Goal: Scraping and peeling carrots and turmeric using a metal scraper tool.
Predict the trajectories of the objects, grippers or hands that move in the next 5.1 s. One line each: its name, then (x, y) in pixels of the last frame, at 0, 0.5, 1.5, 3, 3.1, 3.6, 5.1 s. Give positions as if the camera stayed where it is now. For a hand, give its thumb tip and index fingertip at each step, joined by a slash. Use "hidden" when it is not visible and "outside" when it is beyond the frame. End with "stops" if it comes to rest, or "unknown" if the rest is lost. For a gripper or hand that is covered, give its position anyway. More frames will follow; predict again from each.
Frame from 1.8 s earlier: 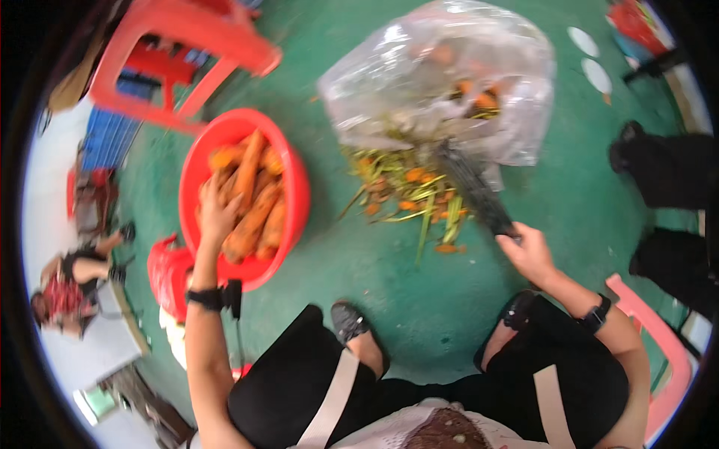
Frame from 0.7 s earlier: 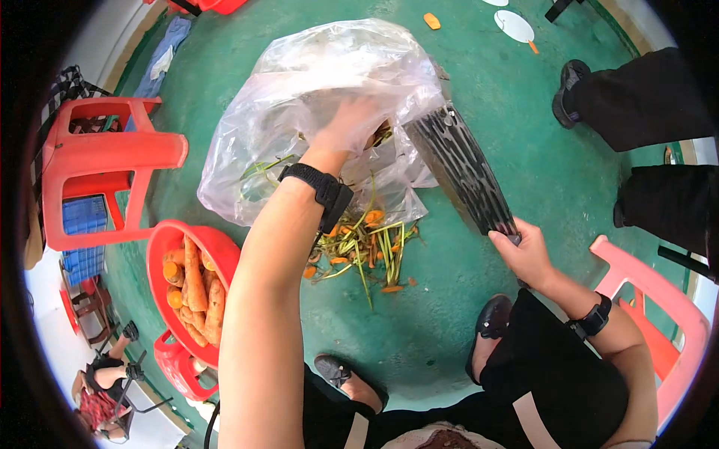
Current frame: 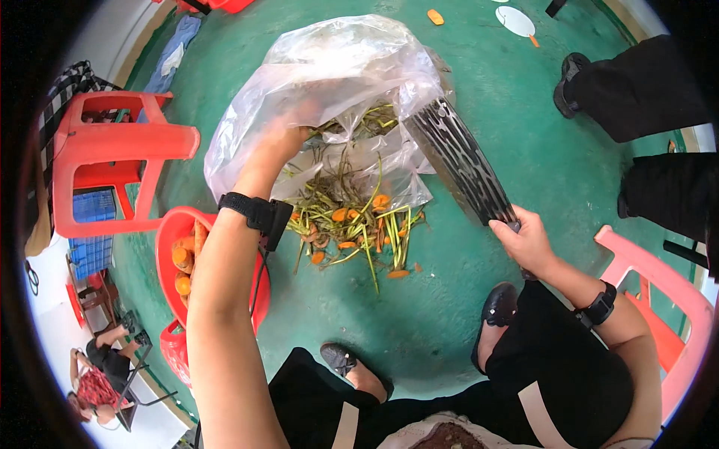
large cleaver with dark patterned blade: (464, 165) (450, 168) (395, 203) (422, 183) (422, 183) (426, 185) (416, 217)
muddy carrot: hidden (304, 168) (335, 213) (352, 206) (353, 206) (352, 210) (351, 243)
clear plastic bag of carrots: (328, 107) (328, 137) stops
left hand: (307, 128)/(308, 113) (301, 161)/(316, 163) (334, 220)/(344, 210) (345, 173)/(358, 180) (345, 173)/(357, 179) (338, 188)/(351, 196) (370, 252)/(363, 240)
right hand: (493, 223)/(497, 229) (489, 225)/(492, 228) (449, 237)/(448, 229) (464, 236)/(463, 231) (465, 236)/(464, 232) (467, 238)/(467, 232) (467, 254)/(469, 249)

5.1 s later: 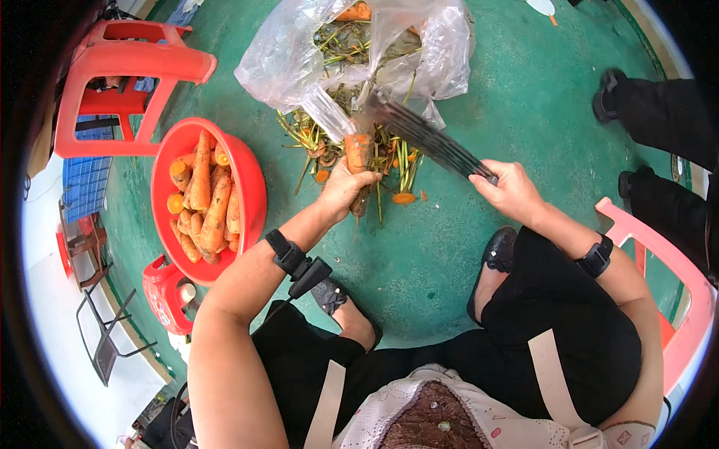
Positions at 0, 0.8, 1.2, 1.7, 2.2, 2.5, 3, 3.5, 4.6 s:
large cleaver with dark patterned blade: (430, 138) (402, 157) (417, 153) (393, 164) (393, 164) (391, 163) (362, 151) (366, 153) (399, 135)
muddy carrot: (359, 163) (364, 170) (371, 174) (375, 178) (375, 180) (375, 180) (371, 180) (369, 180) (355, 181)
left hand: (379, 171)/(372, 161) (370, 163)/(372, 163) (376, 188)/(356, 172) (387, 181)/(367, 162) (388, 184)/(365, 165) (386, 184)/(366, 165) (383, 184)/(362, 163) (381, 183)/(360, 164) (345, 216)/(322, 192)
right hand: (477, 180)/(479, 178) (474, 183)/(463, 162) (471, 180)/(462, 168) (462, 192)/(452, 175) (459, 192)/(449, 173) (457, 190)/(448, 176) (427, 174)/(415, 164) (431, 173)/(419, 166) (454, 174)/(447, 165)

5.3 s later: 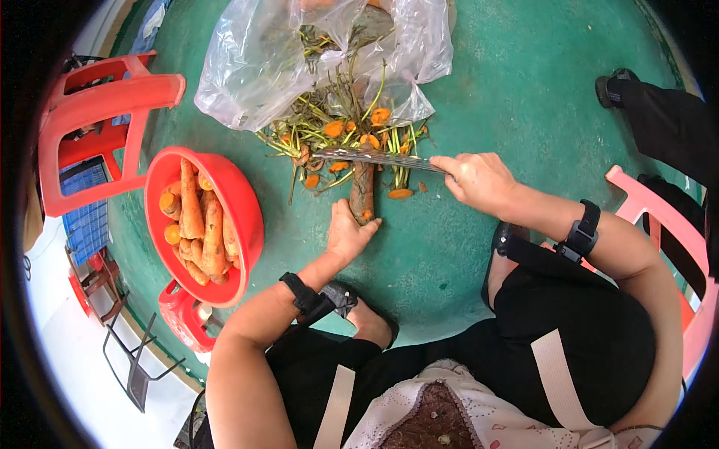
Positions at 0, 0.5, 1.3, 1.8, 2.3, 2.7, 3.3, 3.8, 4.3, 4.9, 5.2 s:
large cleaver with dark patterned blade: (379, 158) (358, 149) (391, 121) (408, 116) (405, 120) (403, 117) (426, 101) (428, 103) (426, 108) (419, 114) (420, 113)
muddy carrot: (363, 187) (366, 186) (335, 153) (354, 149) (358, 148) (359, 146) (353, 156) (353, 156) (358, 154) (356, 150) (342, 152)
left hand: (376, 222)/(351, 207) (379, 224)/(355, 206) (330, 168)/(320, 150) (341, 166)/(339, 139) (358, 158)/(349, 133) (359, 150)/(351, 133) (343, 122)/(333, 112) (325, 113)/(317, 102) (352, 159)/(354, 140) (346, 145)/(342, 129) (318, 167)/(292, 168)
right hand: (451, 177)/(441, 165) (430, 160)/(418, 152) (454, 162)/(457, 161) (463, 162)/(466, 161) (461, 163)/(462, 161) (460, 161)/(465, 160) (476, 152)/(478, 149) (477, 155)/(478, 149) (476, 156)/(480, 153) stops

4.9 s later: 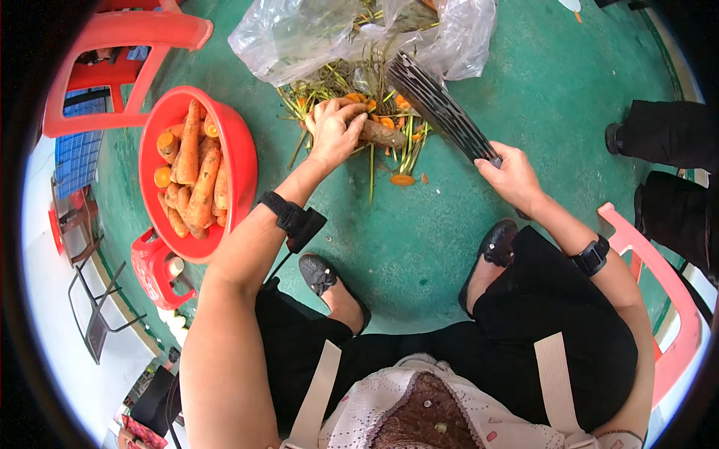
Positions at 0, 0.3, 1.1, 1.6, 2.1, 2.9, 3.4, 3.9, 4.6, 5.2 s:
large cleaver with dark patterned blade: (440, 108) (441, 107) (443, 114) (451, 98) (447, 98) (372, 150) (363, 170) (351, 172) (299, 177) (335, 126)
muddy carrot: (368, 130) (354, 129) (348, 110) (341, 87) (359, 106) (375, 117) (379, 124) (366, 119) (331, 121) (362, 136)
left hand: (362, 122)/(361, 106) (327, 138)/(300, 133) (372, 115)/(330, 119) (359, 94)/(341, 89) (357, 99)/(364, 93) (354, 126)/(380, 126) (379, 180)/(389, 154) (355, 151)/(374, 142) (319, 189)/(338, 163) (347, 123)/(376, 129)
right hand: (480, 161)/(483, 159) (482, 161)/(485, 160) (479, 166)/(482, 163) (484, 158)/(485, 158) (481, 158)/(480, 154) (456, 172)/(438, 144) (447, 171)/(425, 151) (448, 163)/(424, 140) (407, 177)/(370, 147) (430, 145)/(406, 113)

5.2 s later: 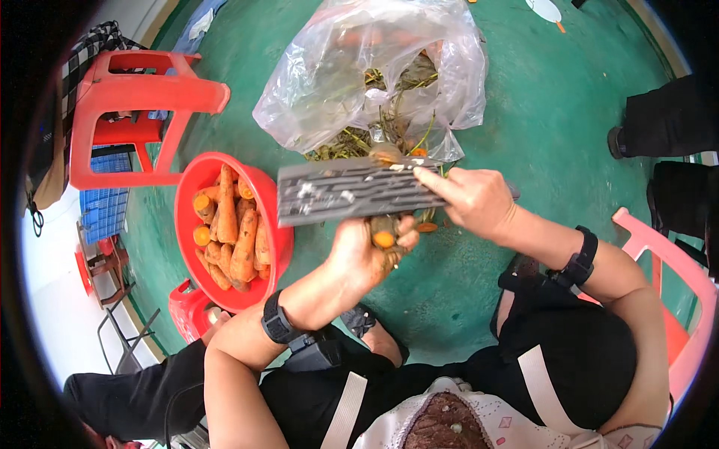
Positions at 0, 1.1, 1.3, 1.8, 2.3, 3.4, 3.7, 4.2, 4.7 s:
large cleaver with dark patterned blade: (359, 191) (358, 219) (368, 205) (346, 225) (365, 201) (362, 208) (387, 172) (354, 212) (362, 215)
muddy carrot: (384, 196) (378, 171) (375, 163) (372, 173) (378, 172) (371, 170) (370, 196) (375, 174) (377, 173)
left hand: (370, 187)/(395, 190) (350, 200)/(367, 192) (363, 188)/(386, 189) (347, 206)/(362, 197) (362, 188)/(385, 191) (352, 192)/(373, 190) (350, 188)/(381, 194) (360, 191)/(384, 197) (365, 196)/(384, 200)
right hand: (444, 197)/(420, 173) (442, 212)/(419, 191) (454, 196)/(431, 175) (440, 217)/(410, 194) (446, 211)/(421, 183) (441, 215)/(420, 189) (461, 184)/(442, 161) (437, 211)/(413, 187) (440, 214)/(417, 187)

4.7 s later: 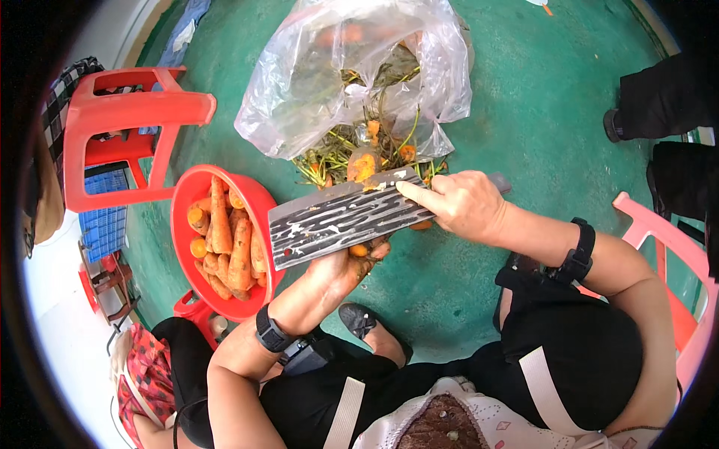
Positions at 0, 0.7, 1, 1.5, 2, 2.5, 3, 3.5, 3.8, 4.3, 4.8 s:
large cleaver with dark patterned blade: (352, 218) (343, 227) (350, 216) (368, 197) (374, 130) (342, 199) (358, 201) (377, 133) (353, 178) (359, 201) (394, 145)
muddy carrot: (363, 174) (369, 177) (369, 178) (365, 200) (360, 197) (364, 200) (365, 209) (367, 203) (368, 210) (370, 219) (382, 219)
left hand: (352, 199)/(372, 201) (361, 205)/(382, 211) (365, 207)/(385, 214) (355, 206)/(374, 210) (341, 201)/(370, 205) (359, 199)/(379, 206) (356, 208)/(379, 210) (348, 201)/(377, 207) (351, 201)/(377, 207) (362, 208)/(382, 212) (359, 214)/(390, 223)
right hand: (432, 211)/(405, 185) (428, 214)/(400, 194) (428, 215)/(405, 188) (445, 191)/(422, 173) (439, 181)/(425, 169) (431, 208)/(405, 180) (433, 214)/(415, 174) (435, 187)/(425, 174) (434, 194)/(417, 172) (434, 200)/(413, 176) (469, 179)/(450, 161)

